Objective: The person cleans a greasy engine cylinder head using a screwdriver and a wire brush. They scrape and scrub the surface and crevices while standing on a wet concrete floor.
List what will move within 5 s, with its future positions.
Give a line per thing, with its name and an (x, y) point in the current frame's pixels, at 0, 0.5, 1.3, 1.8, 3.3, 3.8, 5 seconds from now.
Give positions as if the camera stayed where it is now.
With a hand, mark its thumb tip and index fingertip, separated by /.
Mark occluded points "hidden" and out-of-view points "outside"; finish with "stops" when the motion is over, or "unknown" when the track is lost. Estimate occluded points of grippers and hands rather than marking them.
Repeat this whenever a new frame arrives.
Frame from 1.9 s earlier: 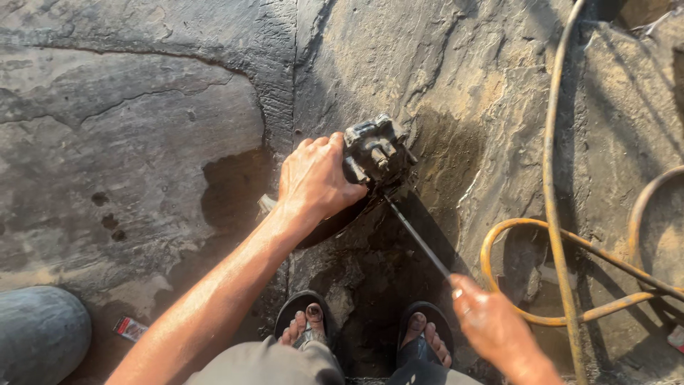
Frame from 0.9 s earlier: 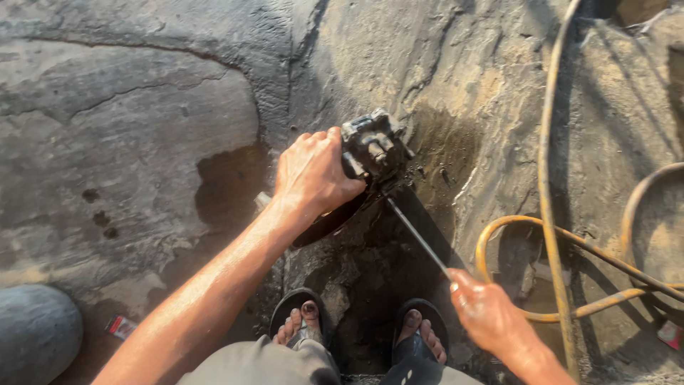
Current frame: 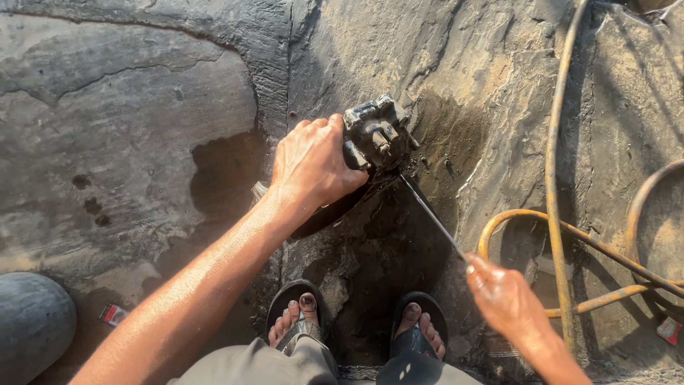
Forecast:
long green-handled screwdriver: (461, 255) (460, 254) (460, 256) (517, 280) (526, 250) (460, 270) (443, 257)
right hand: (476, 287)/(477, 272) (463, 274)/(464, 260) (467, 281)/(462, 256) (507, 268)/(489, 257) (521, 263)/(516, 244) (469, 292)/(457, 281) (448, 269)/(437, 261)

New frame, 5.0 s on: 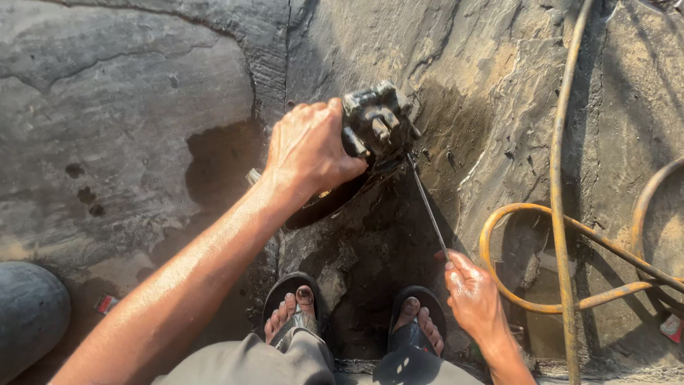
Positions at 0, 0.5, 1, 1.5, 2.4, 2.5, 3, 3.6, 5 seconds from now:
long green-handled screwdriver: (445, 250) (435, 277) (426, 271) (416, 280) (429, 272) (429, 267) (435, 267) (434, 273) (437, 276)
right hand: (449, 262)/(438, 254) (439, 286)/(432, 270) (429, 281)/(422, 271) (426, 303)/(412, 284) (440, 294)/(430, 267) (439, 292)/(434, 268) (442, 289)/(438, 267) (434, 285)/(420, 279) (443, 280)/(424, 275)

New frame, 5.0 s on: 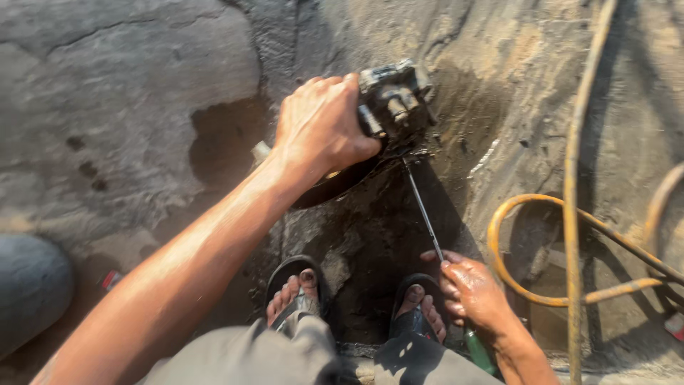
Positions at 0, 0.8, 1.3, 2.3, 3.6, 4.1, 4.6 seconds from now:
greasy metal engine casing: (359, 134) (359, 135) (356, 135) (306, 182) (315, 199) (315, 194) (322, 195)
long green-handled screwdriver: (442, 262) (448, 264) (435, 282) (452, 254) (419, 236) (426, 258) (447, 274)
left hand: (367, 141)/(344, 100) (365, 142)/(342, 104) (362, 140)/(339, 107) (264, 187)/(272, 178) (347, 123)/(346, 113) (339, 122)/(342, 109) (338, 119)/(336, 93)
right hand: (448, 266)/(430, 261) (450, 268)/(433, 260) (439, 285)/(426, 274) (461, 270)/(457, 252) (427, 254)/(418, 223) (426, 280)/(417, 249) (457, 301)/(446, 278)

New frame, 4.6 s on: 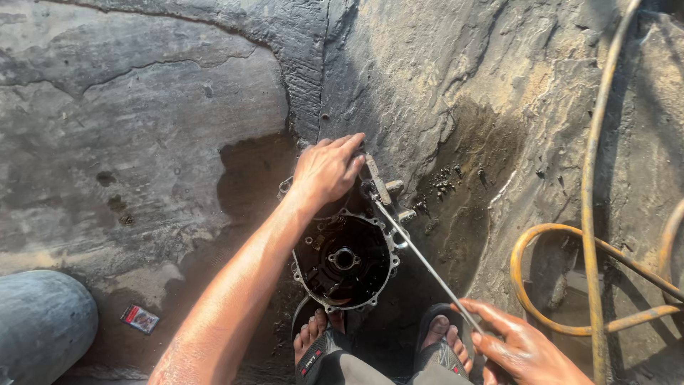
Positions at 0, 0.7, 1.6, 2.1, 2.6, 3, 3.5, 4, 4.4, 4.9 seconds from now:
long green-handled screwdriver: (463, 310) (495, 282) (423, 302) (409, 297) (456, 283) (441, 277) (484, 234) (627, 201) (630, 187) (629, 241)
small dark metal sleeve: (368, 189) (368, 189) (368, 189) (368, 189) (368, 189) (372, 190) (452, 118) stops
left hand: (361, 156)/(358, 131) (367, 155)/(363, 128) (360, 164)/(355, 137) (356, 166)/(351, 137) (359, 162)/(358, 135) (361, 159)/(360, 134) (359, 155)/(354, 128) (300, 199)/(272, 172) (302, 263)/(281, 246) (330, 259)/(310, 244)
right hand: (475, 339)/(462, 314) (511, 312)/(508, 296) (426, 317)/(430, 310) (414, 316)/(417, 310) (465, 305)/(469, 300) (443, 287)/(449, 281) (479, 248)/(482, 255) (627, 224)/(641, 202) (610, 213)/(611, 205) (602, 268)/(603, 261)

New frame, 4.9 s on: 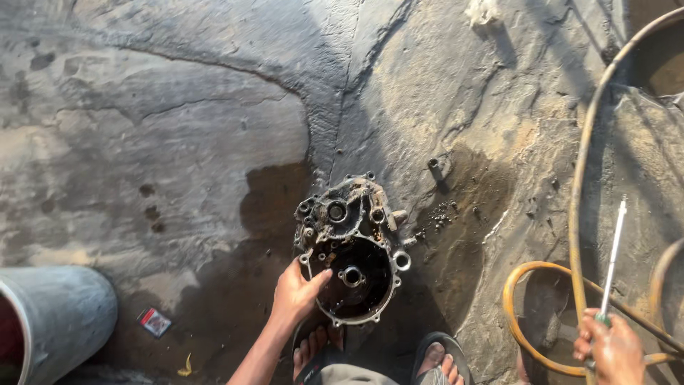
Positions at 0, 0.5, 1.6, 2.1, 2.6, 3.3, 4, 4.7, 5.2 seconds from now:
greasy metal engine casing: (349, 249) (366, 225) (393, 214) (391, 210) (388, 208) (388, 210) (391, 204) (388, 211) (384, 209)
long green-handled screwdriver: (606, 296) (509, 341) (462, 353) (473, 347) (482, 342) (458, 357) (469, 361) (479, 333) (474, 328)
left hand: (327, 277)/(311, 264) (339, 239)/(318, 200) (377, 219)/(363, 183) (374, 217)/(361, 178) (376, 217)/(362, 179) (382, 228)/(365, 182) (380, 217)/(364, 180) (362, 214)/(351, 178) (360, 213)/(345, 179)
right hand: (583, 321)/(584, 315) outside/(537, 358) outside/(480, 360) outside/(487, 351) outside/(502, 357) outside/(474, 368) outside/(474, 364) (503, 381)/(498, 353) (489, 371)/(488, 333)

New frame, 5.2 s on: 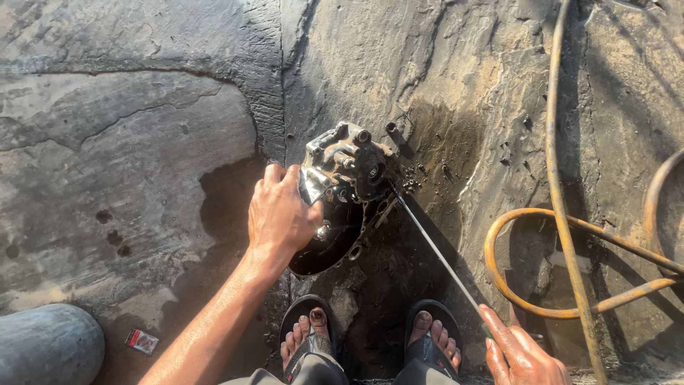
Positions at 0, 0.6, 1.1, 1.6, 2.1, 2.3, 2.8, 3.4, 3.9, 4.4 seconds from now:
greasy metal engine casing: (337, 196) (342, 193) (344, 191) (344, 193) (346, 195) (349, 193) (348, 195) (354, 199) stops
long green-handled screwdriver: (469, 299) (441, 294) (449, 284) (467, 275) (458, 291) (468, 285) (466, 282) (509, 280) (496, 280) (482, 289)
left hand: (316, 204)/(293, 169) (322, 202)/(301, 168) (324, 200)/(301, 164) (330, 203)/(308, 165) (331, 200)/(311, 169) (330, 198)/(308, 168) (328, 202)/(309, 167) (354, 218)/(326, 173) stops
right hand: (489, 343)/(484, 303) (449, 313)/(440, 287) (437, 285)/(433, 253) (450, 279)/(445, 251) (446, 281)/(440, 250) (444, 278)/(438, 249) (453, 280)/(445, 253) (481, 277)/(473, 248) (481, 280)/(476, 251) (471, 290)/(468, 260)

